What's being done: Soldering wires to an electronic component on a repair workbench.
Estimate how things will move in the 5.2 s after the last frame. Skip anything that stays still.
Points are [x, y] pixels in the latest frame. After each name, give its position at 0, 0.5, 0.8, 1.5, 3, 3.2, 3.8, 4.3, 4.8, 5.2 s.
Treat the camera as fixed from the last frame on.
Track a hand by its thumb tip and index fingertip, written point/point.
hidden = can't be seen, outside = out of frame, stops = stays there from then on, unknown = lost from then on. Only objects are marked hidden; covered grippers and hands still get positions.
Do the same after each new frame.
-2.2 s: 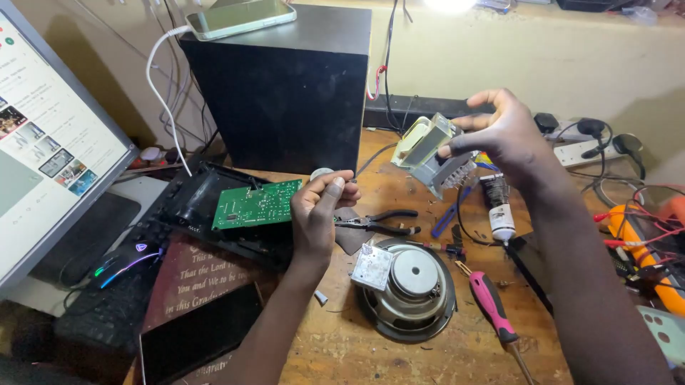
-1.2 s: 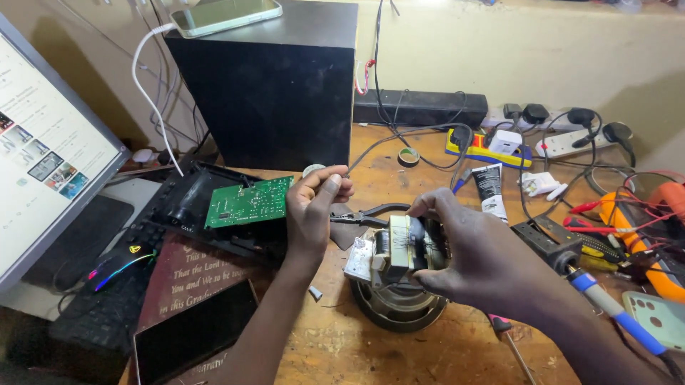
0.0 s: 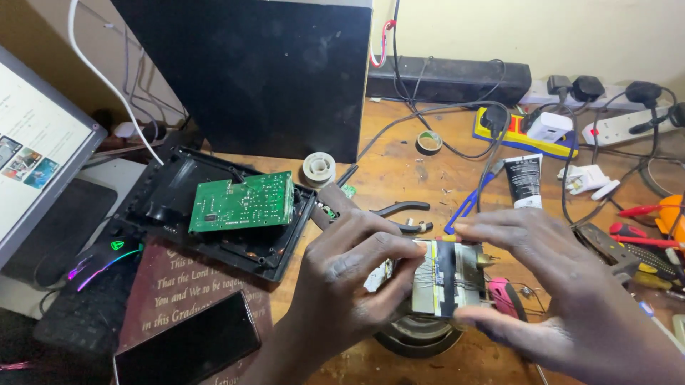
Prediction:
small transformer with black tape band: [444, 278] [432, 278] [432, 261] [444, 213] [437, 212] stops
short thin wire piece: hidden [414, 205] [421, 194] [448, 149] [457, 128] [455, 134] [463, 139] [484, 149] [459, 340] [497, 329]
left hand: [416, 255]/[416, 254] [392, 220]/[393, 215] [391, 208]/[391, 208] [420, 180]/[413, 176] [442, 152]/[435, 153] [445, 155]/[434, 152] [456, 150]/[443, 153] [468, 159]/[455, 162] [426, 234]/[428, 228] [400, 295]/[396, 295]
right hand: [458, 323]/[454, 233] [451, 322]/[450, 234] [452, 296]/[476, 233] [461, 255]/[451, 157] [485, 173]/[478, 164] [492, 171]/[481, 168] [487, 170]/[488, 169] [497, 176]/[502, 167] [475, 342]/[470, 336] [481, 331]/[473, 323]

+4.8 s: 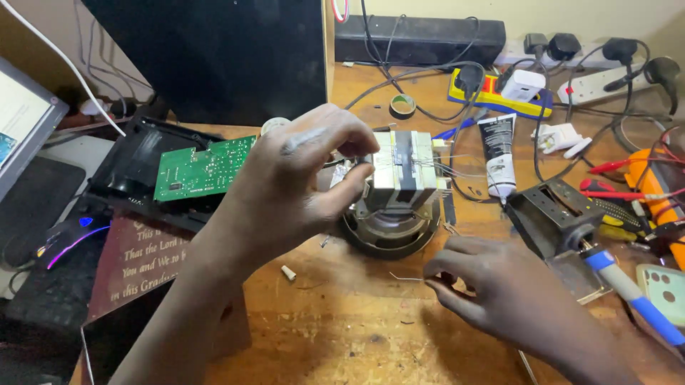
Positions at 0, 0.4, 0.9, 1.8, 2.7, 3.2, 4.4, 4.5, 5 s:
blue and grey soldering iron: [621, 283] [621, 283] [621, 283] [623, 277] [658, 324] [618, 318] [598, 314] stops
coiled solder wire: hidden hidden hidden hidden [474, 263] [453, 252] [438, 235] stops
short thin wire piece: [409, 278] [452, 281] [514, 285] stops
left hand: [368, 168]/[367, 160] [347, 234]/[344, 235] [392, 287]/[405, 282] [595, 257]/[586, 250] [486, 269]/[496, 255] [470, 250]/[462, 240] [455, 236]/[448, 217] [455, 236]/[448, 217] [456, 239]/[441, 218]
right hand: [435, 288]/[430, 282] [441, 277]/[435, 271] [485, 311]/[495, 277] [664, 298]/[635, 273] outside outside/[661, 342] [655, 351]/[635, 331] [655, 349]/[638, 330] [666, 351]/[645, 334]

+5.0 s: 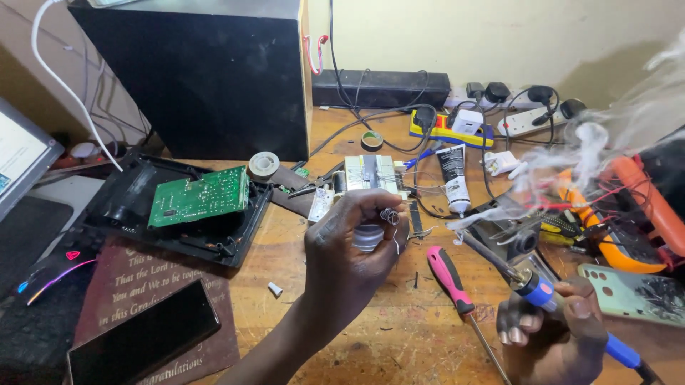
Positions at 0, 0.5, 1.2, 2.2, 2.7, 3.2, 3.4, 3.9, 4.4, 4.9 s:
blue and grey soldering iron: [541, 292] [530, 261] [457, 182] [482, 187] [566, 247] [581, 254] [584, 252] [587, 251] [543, 185] [457, 163]
coiled solder wire: [390, 218] [331, 193] [281, 159] [338, 238] hidden hidden hidden hidden [400, 285] [400, 285]
short thin wire piece: [424, 232] [424, 232] hidden hidden hidden hidden hidden hidden hidden [330, 144]
left hand: [407, 219]/[394, 203] [344, 195]/[329, 177] [294, 158]/[275, 149] [323, 223]/[325, 216] [394, 293]/[393, 286] [426, 251]/[433, 246] [411, 250]/[422, 226] [412, 253]/[425, 248] [362, 201]/[350, 203] [319, 150]/[321, 153]
right hand: [574, 302]/[560, 292] [564, 268]/[546, 258] [476, 179]/[477, 176] [509, 178]/[503, 182] [576, 227]/[584, 240] [624, 251]/[602, 253] [627, 251]/[606, 253] [626, 251]/[606, 254] [592, 178]/[575, 182] [483, 146]/[485, 157]

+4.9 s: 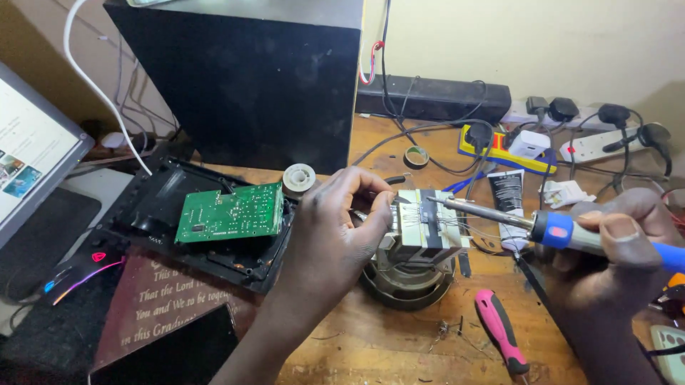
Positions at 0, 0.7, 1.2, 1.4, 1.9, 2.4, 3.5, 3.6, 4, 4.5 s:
blue and grey soldering iron: [557, 231] [536, 236] [537, 240] stops
right hand: [601, 219]/[597, 229] [584, 221]/[566, 238] [588, 226]/[569, 247] [583, 228]/[568, 246] [582, 226]/[562, 239] [579, 226]/[563, 241] [585, 229]/[566, 244] [588, 224]/[568, 243] [584, 227]/[562, 250] [585, 228]/[565, 241]

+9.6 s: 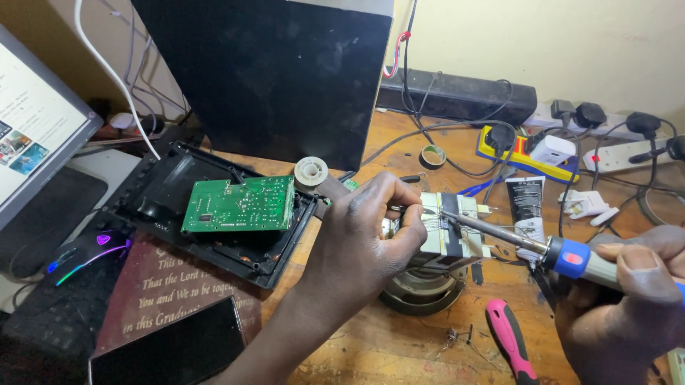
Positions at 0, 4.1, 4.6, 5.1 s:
blue and grey soldering iron: [570, 259] hidden hidden [631, 295]
short thin wire piece: [431, 212] [412, 198] stops
left hand: [409, 211]/[407, 212] [398, 200]/[395, 196] stops

